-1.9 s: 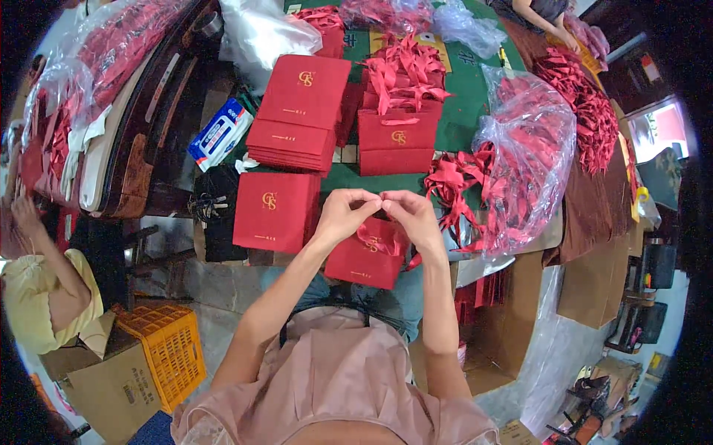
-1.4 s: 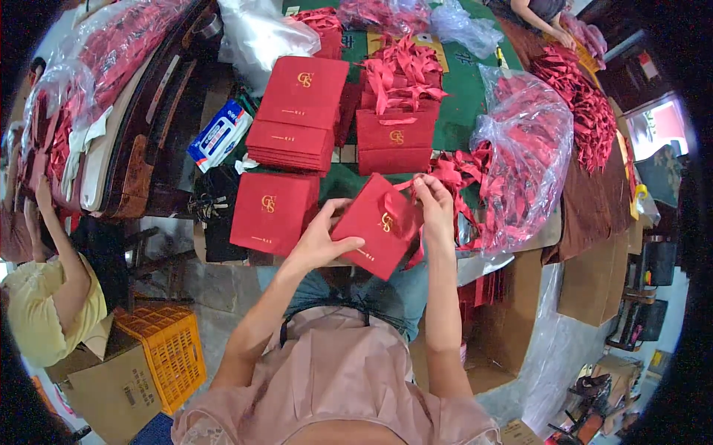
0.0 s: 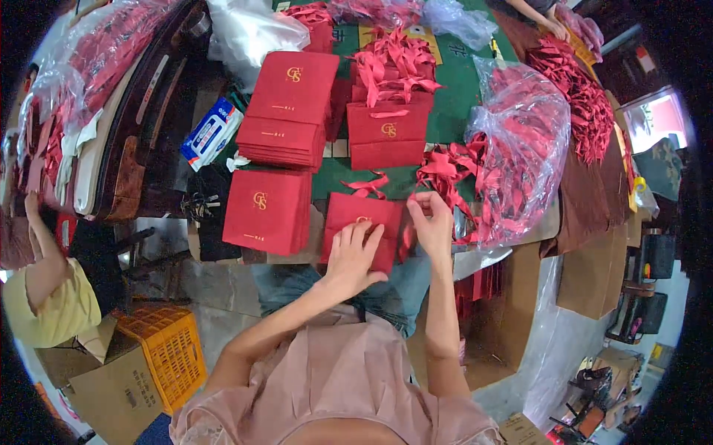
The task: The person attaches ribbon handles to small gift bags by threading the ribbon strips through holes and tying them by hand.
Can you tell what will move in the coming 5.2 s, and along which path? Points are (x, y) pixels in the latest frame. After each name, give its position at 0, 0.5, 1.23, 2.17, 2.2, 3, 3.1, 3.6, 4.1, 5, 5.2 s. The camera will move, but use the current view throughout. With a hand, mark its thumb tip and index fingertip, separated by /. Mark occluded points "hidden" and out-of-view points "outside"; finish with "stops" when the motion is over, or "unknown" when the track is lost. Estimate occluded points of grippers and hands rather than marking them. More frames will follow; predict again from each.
red ribbon strip: (409, 228) (404, 202) (399, 198) (398, 201) (399, 201) (394, 202) (393, 201) (386, 211) (397, 199) (372, 210) (368, 214)
left hand: (382, 272)/(380, 226) (379, 235)/(381, 233) (373, 225)/(375, 207) (369, 218)/(375, 206) (369, 217)/(374, 205) (376, 226)/(376, 222) (374, 227)/(378, 224) (375, 221)/(371, 217) (365, 207)/(358, 202) (362, 205)/(370, 207) (366, 217)/(371, 220)
right hand: (411, 200)/(415, 199) (417, 173)/(418, 173) (386, 222)/(390, 219) (382, 217)/(389, 216) (383, 216)/(390, 214) (388, 217)/(389, 215) (386, 219)/(387, 216) (398, 182)/(400, 184) (406, 195)/(400, 198) (362, 235)/(366, 228) (374, 217)/(376, 211)

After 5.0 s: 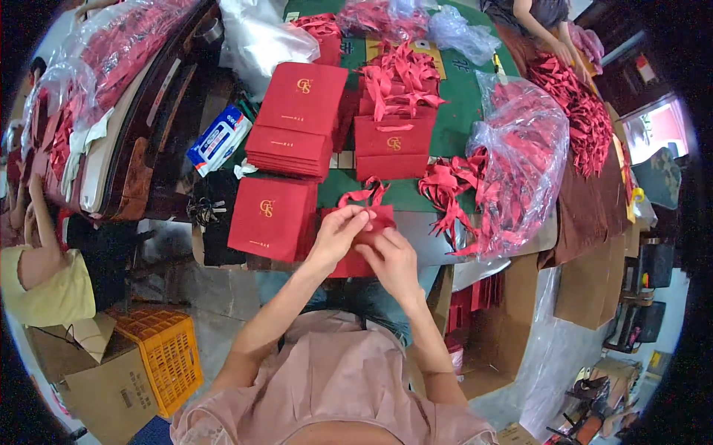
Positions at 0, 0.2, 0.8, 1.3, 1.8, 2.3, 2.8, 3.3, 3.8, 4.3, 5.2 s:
red gift bag with gold logo: (356, 240) (356, 240) (361, 244) (366, 248) (367, 250) (371, 249) (369, 247) (369, 249) (371, 250) (369, 246) (369, 244)
red ribbon strip: (377, 220) (372, 224) (382, 225) (395, 232) (398, 233) (401, 226) stops
left hand: (366, 215)/(373, 217) (369, 226)/(374, 230) (330, 235)/(337, 208) (345, 226)/(351, 216) (345, 226)/(351, 220) (346, 226)/(349, 221) (348, 231)/(351, 221) (342, 227)/(346, 220) (346, 229)/(353, 224) stops
right hand: (365, 244)/(369, 237) (378, 227)/(380, 221) (362, 230)/(364, 224) (363, 231)/(369, 229) (364, 236)/(370, 235) (365, 237)/(370, 234) (363, 235)/(368, 235) (362, 238)/(368, 237) (363, 239)/(369, 237) (361, 235)/(366, 236) (361, 231)/(365, 226)

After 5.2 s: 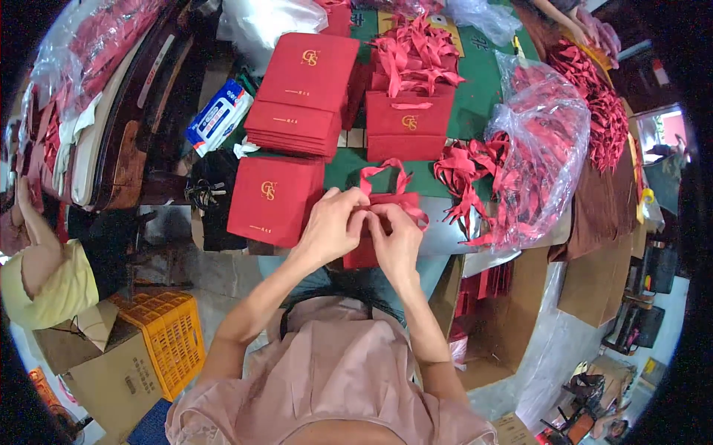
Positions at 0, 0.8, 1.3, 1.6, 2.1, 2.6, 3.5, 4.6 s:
red gift bag with gold logo: (379, 230) (374, 243) (380, 241) (381, 241) (381, 243) (382, 243) (379, 242) (397, 164)
red ribbon strip: (412, 210) (391, 249) (390, 235) (392, 237) (392, 238) (394, 238) (389, 237) (403, 124)
left hand: (361, 212)/(362, 204) (368, 222)/(370, 219) (368, 207)/(364, 195) (377, 190)/(366, 181) (375, 187)/(369, 181) (371, 188)/(365, 186) (390, 200)/(388, 196) (382, 161)/(358, 120)
right hand: (372, 216)/(375, 211) (376, 210)/(377, 211) (414, 173)/(413, 172) (416, 185)/(431, 197) (425, 200)/(436, 196) (423, 201)/(433, 205) (398, 193)/(393, 189) (455, 167)/(450, 157)

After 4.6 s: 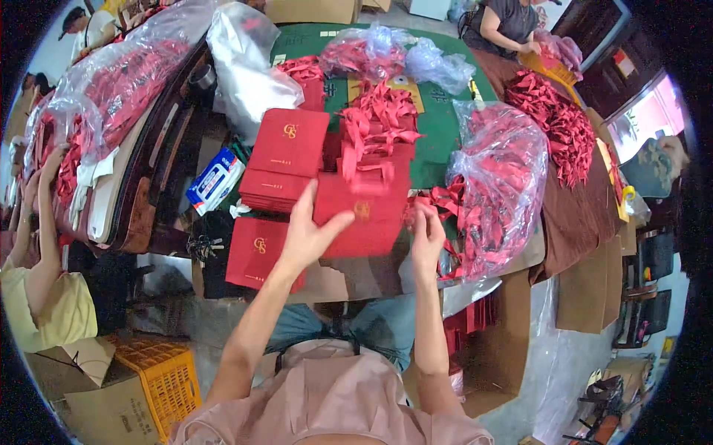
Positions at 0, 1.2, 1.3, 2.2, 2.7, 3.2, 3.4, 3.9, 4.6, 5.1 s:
red gift bag with gold logo: (361, 215) (373, 166) (374, 165) (373, 172) stops
red gift bag with gold logo: (263, 254) (269, 254) (269, 254) (348, 272) (349, 271) (350, 271) (350, 270) (350, 272) (341, 279) (340, 280)
red ribbon strip: (369, 181) (375, 147) stops
red ribbon strip: hidden hidden hidden (416, 214) (400, 237) (398, 247) (397, 238) (391, 232) (387, 236) (386, 239)
left hand: (350, 214)/(329, 182) (278, 248)/(264, 216) (279, 249)/(265, 217) (354, 246)/(345, 246) (368, 260)/(369, 251) (360, 260)/(355, 236) (355, 260)/(351, 235) (357, 256)/(357, 243) (348, 261)/(352, 251) (352, 269)/(350, 261)
right hand: (419, 212)/(415, 204) (355, 198)/(373, 172) (355, 196)/(373, 169) (405, 222)/(410, 223) (377, 257)/(379, 251) (398, 257)/(397, 253) (383, 255)/(381, 249) (371, 253)/(377, 252) (363, 260)/(369, 247) (367, 251)/(371, 250)

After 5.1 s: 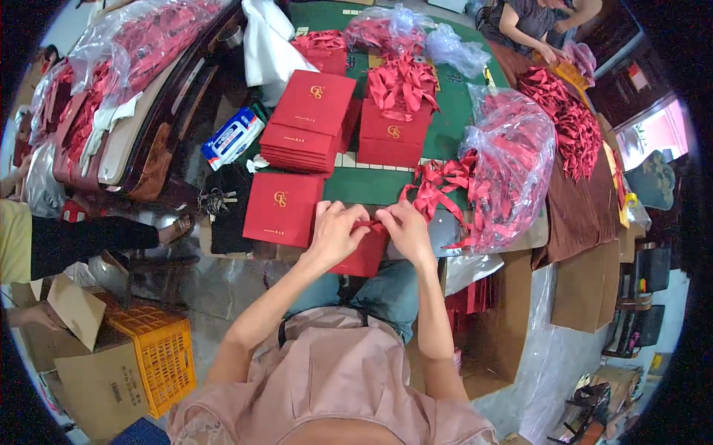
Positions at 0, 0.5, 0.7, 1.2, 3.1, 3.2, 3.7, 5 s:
red gift bag with gold logo: (353, 239) (355, 241) (350, 240) (357, 237) (353, 237) (361, 237) (373, 240) (368, 244)
red ribbon strip: (401, 202) (405, 198) (403, 198) (388, 222) (403, 212) (405, 210) (408, 227) (376, 239)
left hand: (365, 231)/(364, 222) (372, 229)/(369, 223) (370, 227)/(365, 219) (370, 214)/(363, 205) (343, 218)/(349, 198) (349, 221)/(353, 201) (348, 218)/(352, 208) (362, 216)/(359, 211)
right hand: (382, 213)/(385, 214) (372, 220)/(374, 219) (370, 212)/(375, 213) (394, 227)/(401, 225) (368, 220)/(370, 214) (373, 216)/(375, 212) (363, 221)/(369, 221) (372, 191)/(373, 193)

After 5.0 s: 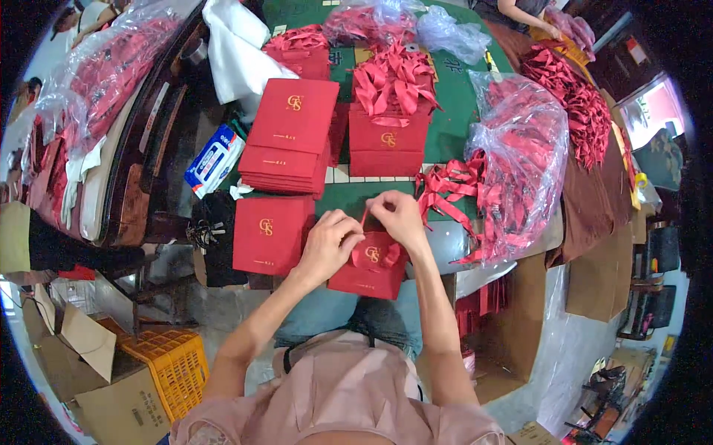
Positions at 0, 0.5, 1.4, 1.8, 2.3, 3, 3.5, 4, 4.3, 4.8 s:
red gift bag with gold logo: (369, 264) (368, 262) (376, 248) (368, 229) (348, 242) (358, 238) stops
red ribbon strip: (377, 260) (372, 253) (382, 236) (388, 220) (389, 196) (366, 185) stops
red ribbon strip: hidden hidden hidden (415, 253) (415, 253) (407, 244) (404, 239) (398, 213) (390, 223) (382, 227)
left hand: (360, 237)/(356, 232) (357, 214)/(350, 204) (366, 231)/(348, 201) (357, 242)/(336, 198) (341, 255)/(335, 229) (370, 277)/(378, 236) (382, 283)/(380, 237) (387, 252)/(385, 239) (360, 256)/(360, 250) (363, 236)/(362, 225)
right hand: (369, 206)/(371, 206) (386, 210)/(398, 209) (396, 193)/(398, 197) (407, 181)/(406, 185) (409, 166)/(406, 167) (405, 230)/(416, 229) (405, 224)/(414, 226) (419, 185)/(419, 190) (422, 199)/(431, 199) (374, 241)/(378, 228)

